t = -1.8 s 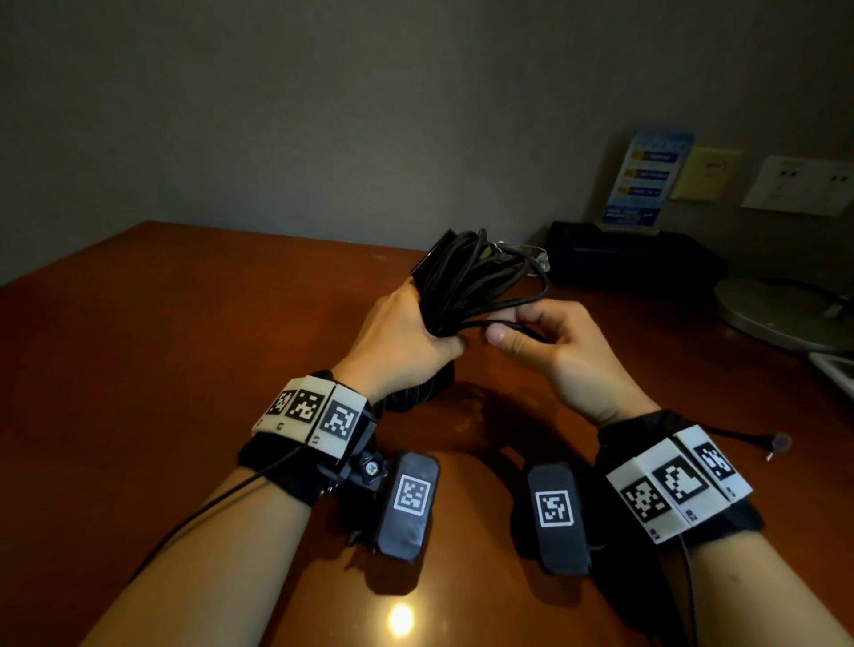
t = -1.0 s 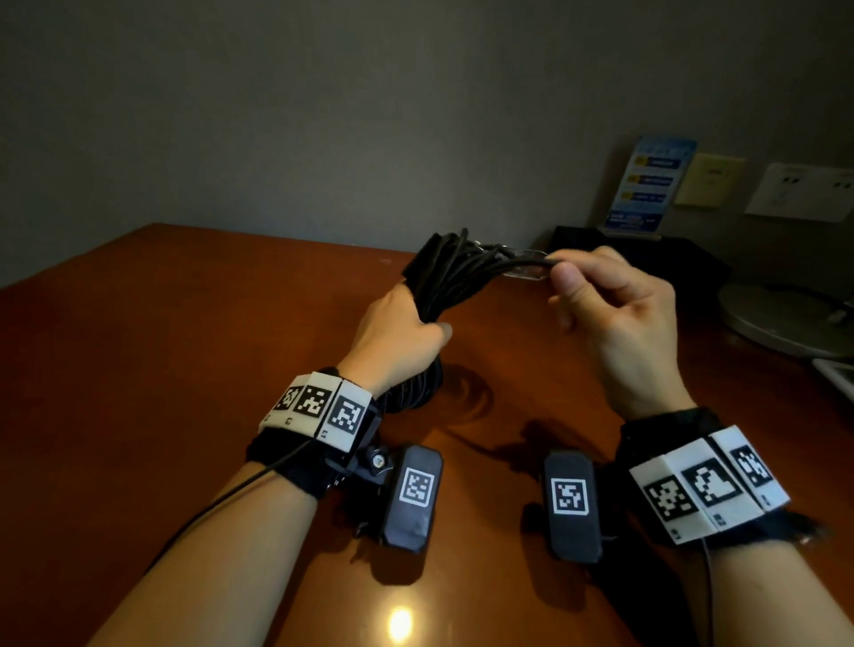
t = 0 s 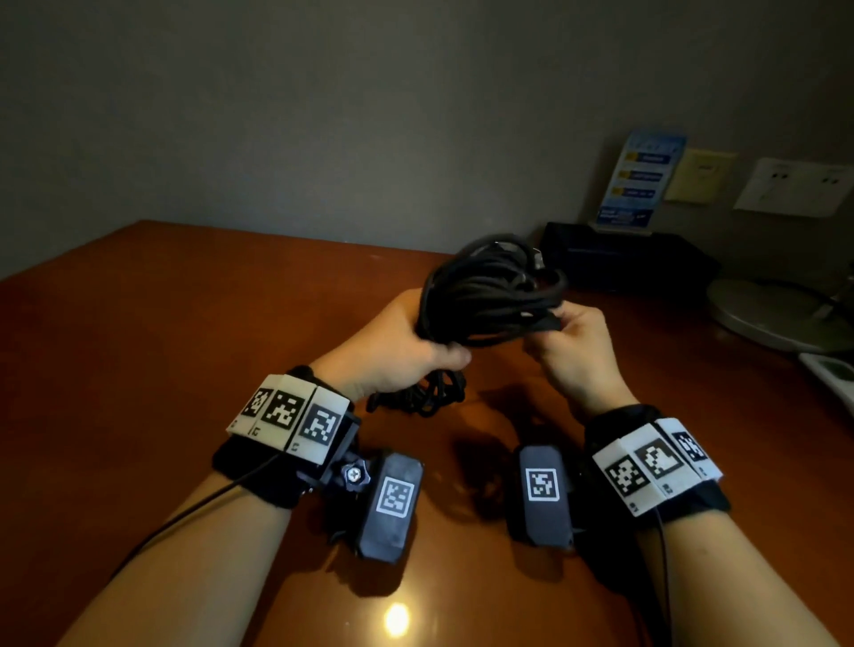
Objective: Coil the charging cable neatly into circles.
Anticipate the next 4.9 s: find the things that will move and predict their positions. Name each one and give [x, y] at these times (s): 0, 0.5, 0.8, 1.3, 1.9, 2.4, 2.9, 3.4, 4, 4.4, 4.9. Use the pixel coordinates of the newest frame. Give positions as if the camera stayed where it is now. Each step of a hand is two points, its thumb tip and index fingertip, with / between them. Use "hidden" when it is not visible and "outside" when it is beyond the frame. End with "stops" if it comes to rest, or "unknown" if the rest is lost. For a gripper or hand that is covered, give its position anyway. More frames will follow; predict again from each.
black charging cable: [451, 323] [431, 306] [408, 299] [398, 294] [404, 294] [442, 351] [454, 364] [449, 323] [442, 310] [454, 314] [475, 301]
left hand: [471, 355]/[469, 325] [446, 321]/[441, 303] [417, 304]/[394, 276] [405, 300]/[382, 267] [425, 315]/[386, 276] [435, 344]/[446, 332] [444, 373]/[465, 360] [485, 375]/[458, 307] [465, 339]/[421, 290] [478, 365]/[448, 305] [454, 288]/[489, 308]
right hand: [511, 322]/[510, 322] [476, 323]/[463, 312] [457, 339]/[434, 323] [453, 347]/[440, 332] [451, 370]/[434, 348] [454, 322]/[447, 327] [493, 318]/[486, 318] [476, 338]/[473, 340] [447, 322]/[434, 346] [452, 317]/[464, 369] [484, 289]/[479, 344]

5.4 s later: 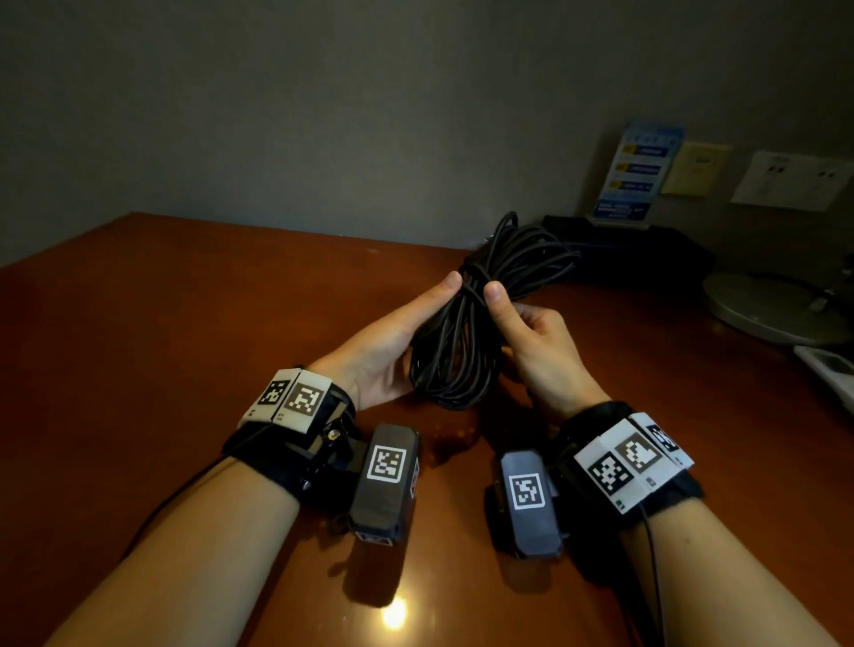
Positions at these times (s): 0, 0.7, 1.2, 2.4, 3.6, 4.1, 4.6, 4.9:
black charging cable: [475, 293] [477, 295] [457, 306] [419, 302] [440, 307] [459, 306] [455, 325] [445, 324]
left hand: [462, 281]/[492, 307] [472, 286]/[503, 332] [485, 364]/[477, 358] [433, 339]/[404, 339] [454, 348]/[422, 280] [454, 301]/[462, 298] [463, 312]/[436, 309] [473, 304]/[473, 321]
right hand: [489, 290]/[465, 334] [489, 291]/[461, 342] [478, 299]/[489, 357] [482, 335]/[461, 339] [475, 312]/[467, 314] [488, 307]/[478, 310] [492, 313]/[480, 310] [488, 314]/[476, 306]

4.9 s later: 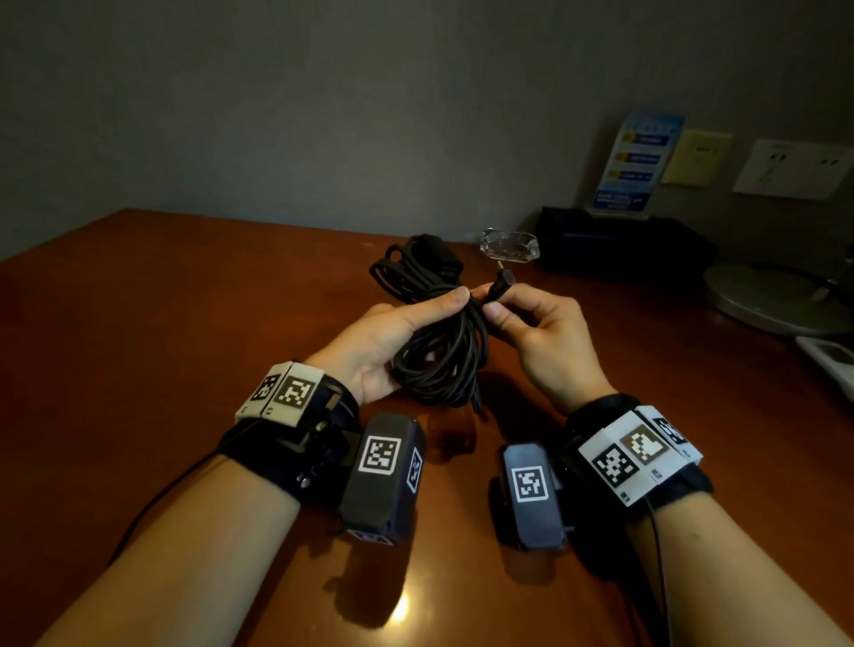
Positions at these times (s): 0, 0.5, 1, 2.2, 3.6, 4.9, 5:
black charging cable: [440, 317] [437, 316] [431, 313] [452, 304] stops
left hand: [468, 297]/[469, 314] [491, 329]/[477, 318] [482, 332]/[472, 317] [477, 340]/[466, 292] [471, 321]/[449, 309] [460, 314]/[458, 304] [463, 318]/[447, 285]
right hand: [484, 307]/[473, 299] [482, 296]/[466, 281] [485, 289]/[462, 277] [472, 283]/[486, 302] [476, 282]/[490, 298] [477, 295]/[494, 326] [472, 299]/[491, 326]

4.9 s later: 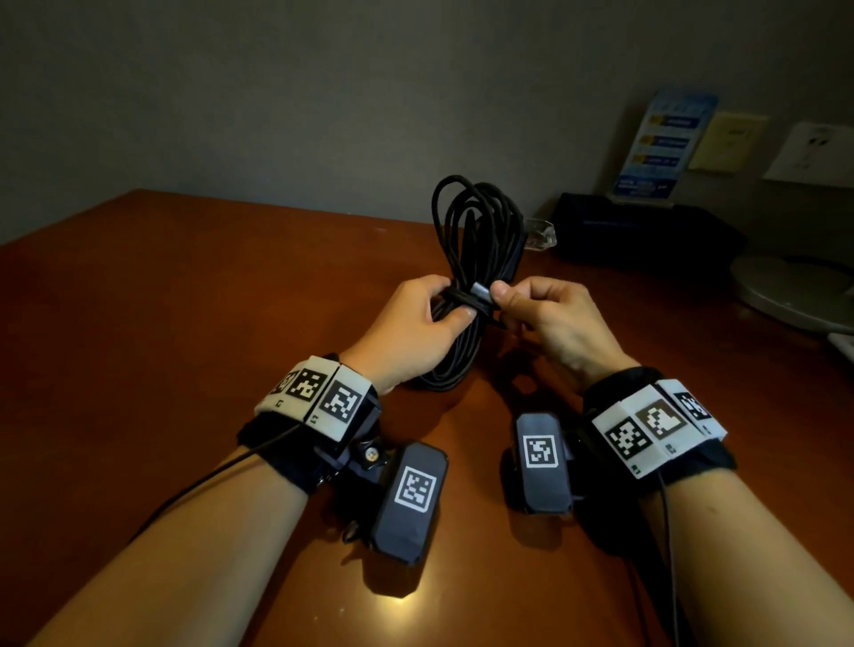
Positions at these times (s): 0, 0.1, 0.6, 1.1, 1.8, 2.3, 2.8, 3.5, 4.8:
black charging cable: [467, 293] [469, 293] [457, 285] [451, 306] [447, 302] [447, 301] [449, 296] [451, 295] [438, 300]
left hand: [473, 301]/[471, 291] [476, 305]/[460, 271] [473, 272]/[441, 285] [476, 294]/[477, 312] [455, 296]/[476, 302] [455, 292]/[474, 293] [463, 265]/[486, 286] [484, 291]/[497, 307] [454, 255]/[480, 296]
right hand: [491, 282]/[509, 315] [486, 285]/[505, 314] [469, 285]/[496, 288] [465, 294]/[474, 294] [464, 310]/[469, 279] [466, 300]/[480, 265] [465, 301]/[486, 250] [473, 295]/[475, 257] [461, 306]/[461, 287]

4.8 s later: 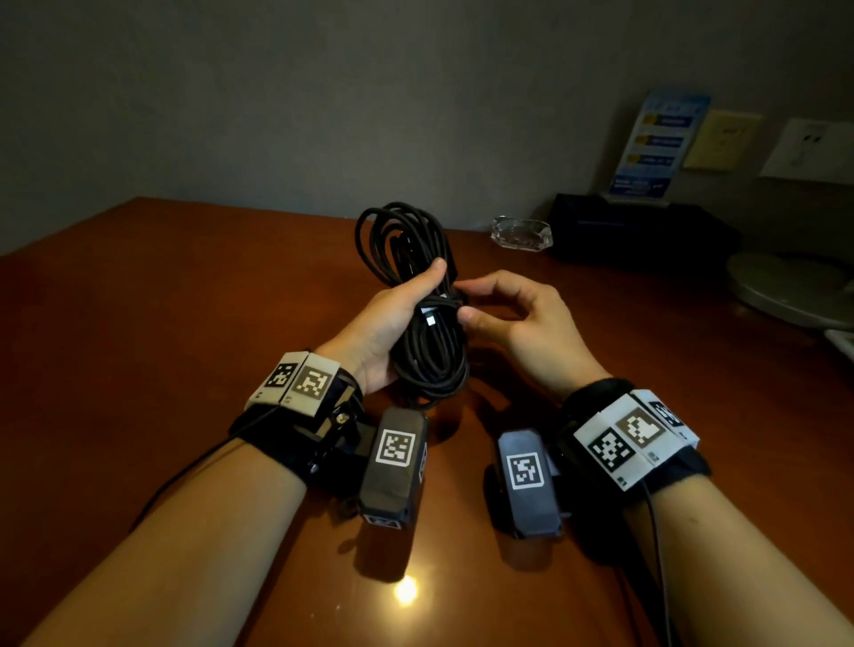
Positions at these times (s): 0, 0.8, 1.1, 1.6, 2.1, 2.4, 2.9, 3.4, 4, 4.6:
black charging cable: [432, 303] [442, 301] [434, 299] [441, 303] [440, 301] [441, 299] [438, 303] [437, 299] [434, 296] [471, 325]
left hand: [447, 258]/[474, 298] [459, 265]/[481, 291] [455, 256]/[474, 301] [459, 256]/[486, 310] [461, 258]/[471, 297] [449, 250]/[458, 280] [456, 270]/[424, 269] [464, 286]/[422, 270] [442, 246]/[478, 298] [491, 318]/[506, 345]
right hand: [455, 308]/[455, 290] [463, 300]/[472, 274] [477, 284]/[473, 290] [479, 303]/[481, 286] [474, 293]/[475, 284] [431, 301]/[476, 298] [451, 308]/[456, 348] [463, 313]/[472, 331] [472, 287]/[481, 290] [474, 274]/[472, 291]

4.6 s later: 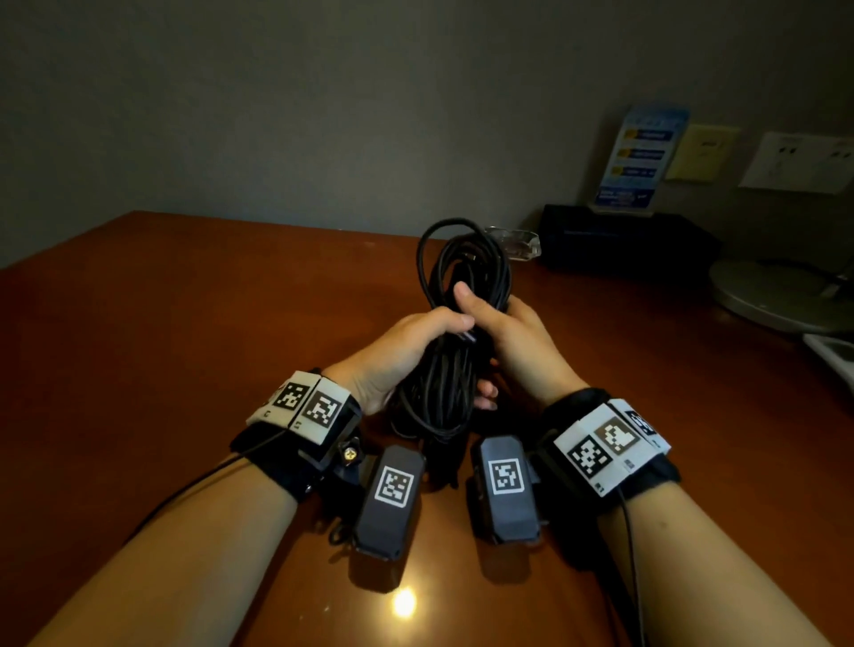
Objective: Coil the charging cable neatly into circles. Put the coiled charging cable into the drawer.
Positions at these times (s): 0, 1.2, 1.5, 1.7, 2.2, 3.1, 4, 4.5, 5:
black charging cable: [458, 334] [494, 340] [489, 326] [495, 321] [447, 310] [122, 407] [22, 497] [27, 519] outside
left hand: [476, 326]/[492, 352] [462, 406]/[488, 397] [479, 380]/[466, 369] [477, 381]/[457, 366] [439, 356]/[424, 355] outside outside outside outside
right hand: [459, 284]/[460, 301] [529, 264]/[477, 289] [482, 276]/[494, 282] [500, 274]/[500, 292] [450, 267]/[444, 276] [58, 384]/[89, 401] outside/[40, 472] outside/[43, 488] outside/[4, 505]

